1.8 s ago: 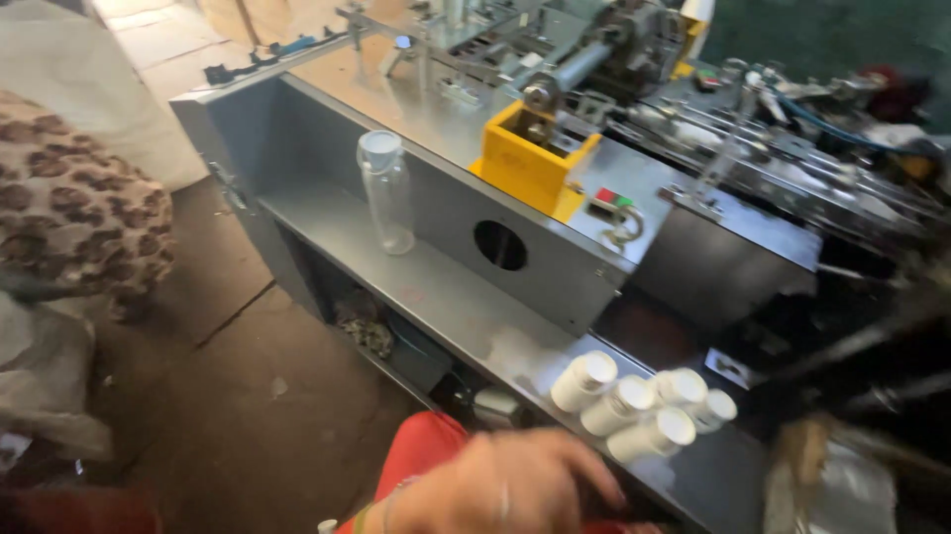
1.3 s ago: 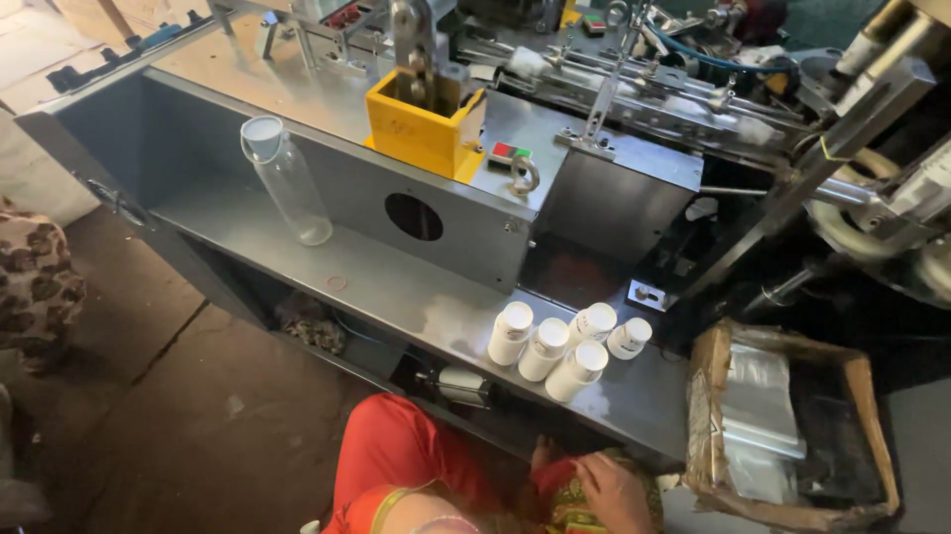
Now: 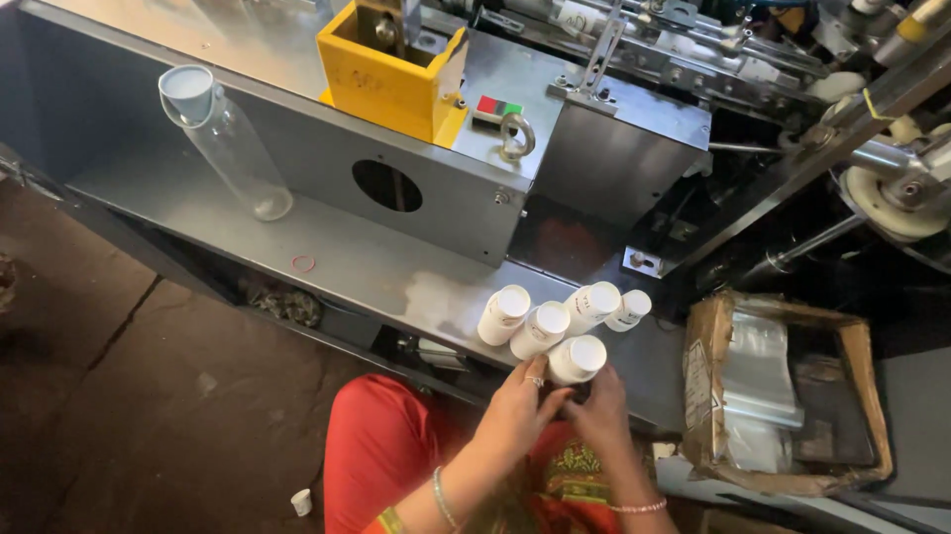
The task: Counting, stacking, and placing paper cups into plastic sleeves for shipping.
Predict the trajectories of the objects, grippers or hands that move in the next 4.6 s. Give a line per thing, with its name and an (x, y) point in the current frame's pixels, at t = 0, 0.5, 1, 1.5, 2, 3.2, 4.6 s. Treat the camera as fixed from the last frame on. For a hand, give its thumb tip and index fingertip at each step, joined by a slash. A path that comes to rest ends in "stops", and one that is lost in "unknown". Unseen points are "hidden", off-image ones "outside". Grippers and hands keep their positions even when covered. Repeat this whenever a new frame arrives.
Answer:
stack of white paper cups: (575, 360) (590, 409) (602, 416) (612, 421) (615, 429) (629, 432) (660, 421)
left hand: (566, 391)/(545, 355) (585, 434)/(567, 410) (592, 446)/(565, 408) (584, 451)/(575, 400) (582, 458)/(579, 402) (583, 459)/(576, 403) (588, 448)/(576, 391)
right hand: (558, 390)/(576, 363) (610, 435)/(609, 398) (615, 436)/(618, 398) (623, 447)/(628, 400) (620, 452)/(631, 402) (645, 441)/(628, 403) (634, 441)/(654, 392)

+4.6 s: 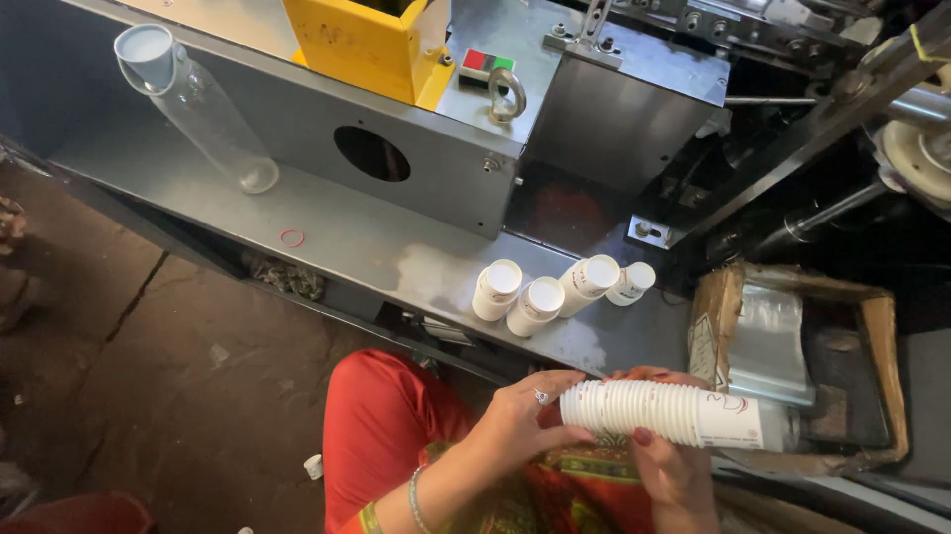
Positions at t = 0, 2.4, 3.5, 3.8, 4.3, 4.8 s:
stack of white paper cups: (666, 414) (605, 268) stops
stack of white paper cups: hidden hidden (597, 336) (583, 325) (572, 327) (580, 316)
stack of white TEA-printed cups: hidden hidden (647, 330) (641, 316) (638, 317) (725, 273)
left hand: (589, 438)/(579, 378) (599, 334)/(602, 327) (582, 361)/(563, 326) (549, 359)/(551, 339) (560, 360)/(578, 337) (546, 379)/(563, 351)
right hand: (638, 433)/(661, 381) outside (621, 358)/(624, 306) (615, 341)/(621, 291) (618, 341)/(625, 292) (704, 291)/(730, 250)

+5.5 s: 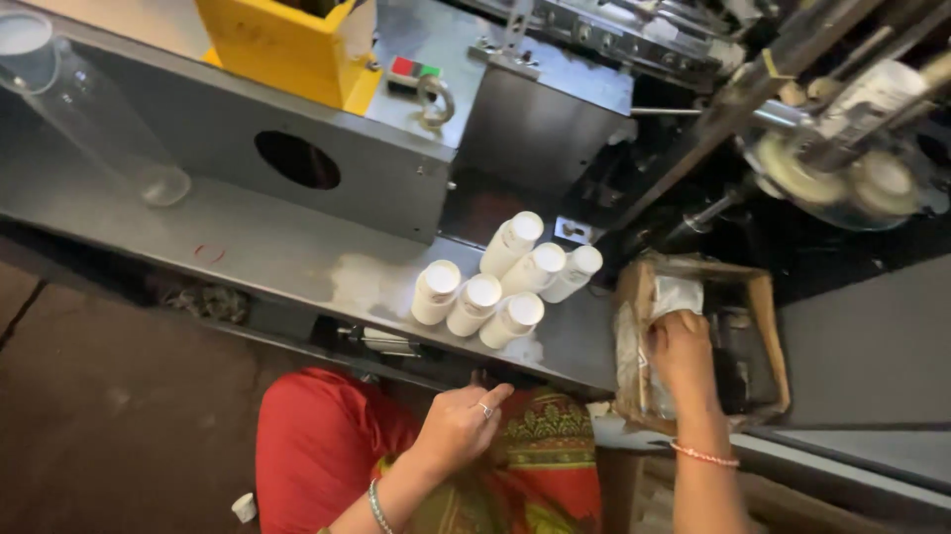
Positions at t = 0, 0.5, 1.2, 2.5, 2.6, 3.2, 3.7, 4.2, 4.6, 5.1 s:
stack of white paper cups: (535, 270) (535, 270) (526, 271) (544, 338) (544, 338) (531, 415) (560, 451) (691, 522) hidden hidden
clear plastic sleeve: (676, 301) (636, 394) (532, 462) (546, 424) (560, 440) (532, 422) (572, 428) (684, 509) hidden hidden
clear plastic sleeve: hidden hidden hidden hidden hidden hidden hidden hidden (667, 293) (670, 389)
left hand: (496, 409)/(508, 388) (570, 392)/(560, 369) (515, 423)/(501, 424) (561, 482)/(563, 476) (548, 439)/(551, 436) (501, 378)/(505, 374) (567, 450)/(577, 412) (541, 409)/(539, 409) (532, 409)/(529, 406) (572, 379)/(567, 376)
right hand: (661, 327)/(659, 322) (658, 400)/(655, 399) (532, 278)/(542, 257) (544, 398)/(551, 407) (564, 386)/(564, 387) (538, 357)/(536, 347) (628, 374)/(633, 369) (674, 473)/(673, 456) (650, 320)/(660, 300) (695, 368)/(688, 360)

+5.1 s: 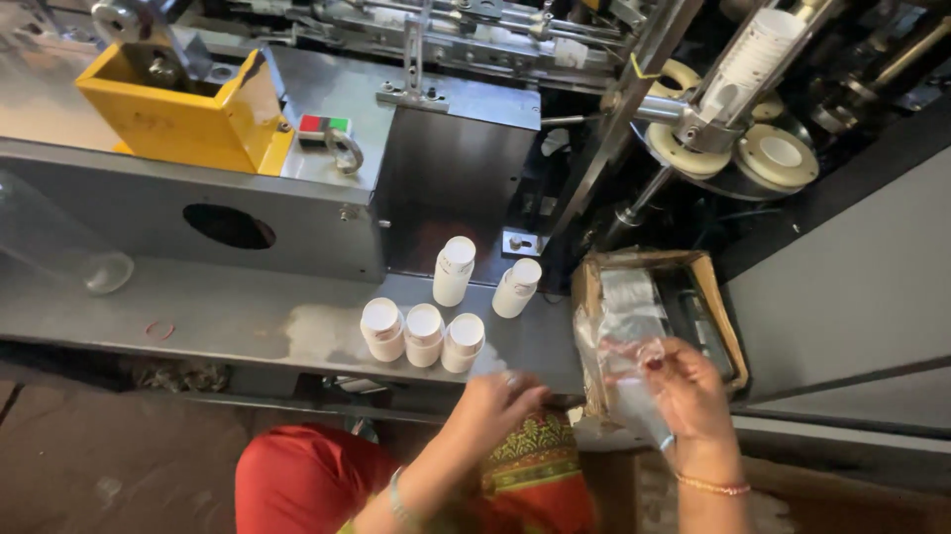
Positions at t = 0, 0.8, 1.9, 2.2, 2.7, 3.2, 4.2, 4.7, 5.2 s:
stack of white paper cups: (453, 270) (453, 270) (453, 270) (453, 270) (453, 270) (453, 270) (510, 519) hidden hidden
clear plastic sleeve: (636, 389) (526, 454) (522, 461) (515, 453) (511, 438) (539, 309) (519, 493) hidden hidden
clear plastic sleeve: hidden hidden hidden hidden hidden (468, 491) (506, 480) (527, 475) (509, 453)
left hand: (542, 395)/(538, 392) (499, 407)/(505, 396) (502, 465)/(512, 439) (493, 434)/(500, 412) (534, 509)/(539, 500) (473, 392)/(478, 389) (529, 495)/(530, 472) (530, 423)/(537, 425) (485, 419)/(496, 407)
right hand: (656, 363)/(648, 356) (568, 424)/(556, 421) (537, 382)/(539, 354) (527, 460)/(531, 452) (525, 412)/(528, 414) (528, 342)/(517, 330) (531, 522)/(542, 494) (536, 494)/(538, 454) (548, 437)/(531, 443)

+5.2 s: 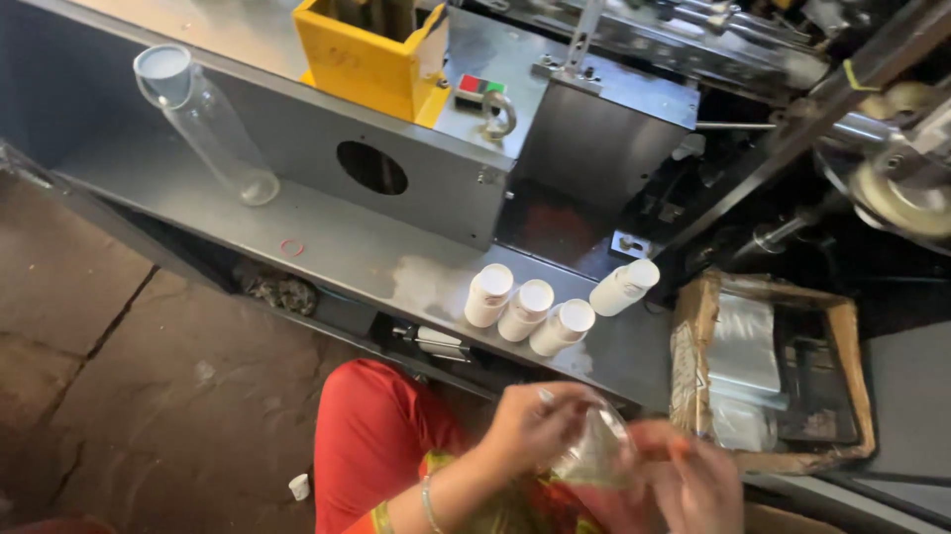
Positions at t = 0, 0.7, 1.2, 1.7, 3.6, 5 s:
stack of white paper cups: (562, 328) (562, 328) (564, 353) (567, 463) hidden hidden
short stack of white paper cups: (623, 289) (623, 289) (623, 289) (623, 289) (631, 302) (584, 342)
clear plastic sleeve: (597, 448) (597, 440) (594, 317) (568, 449) hidden hidden
left hand: (580, 407)/(594, 400) (586, 442)/(576, 438) (525, 358)/(527, 357) (573, 367)/(578, 360) (626, 323)/(616, 289) (563, 366)/(555, 372)
right hand: (641, 445)/(620, 445) (593, 394)/(594, 401) (574, 346)/(578, 329) (579, 416)/(578, 408) outside (604, 363)/(615, 314)

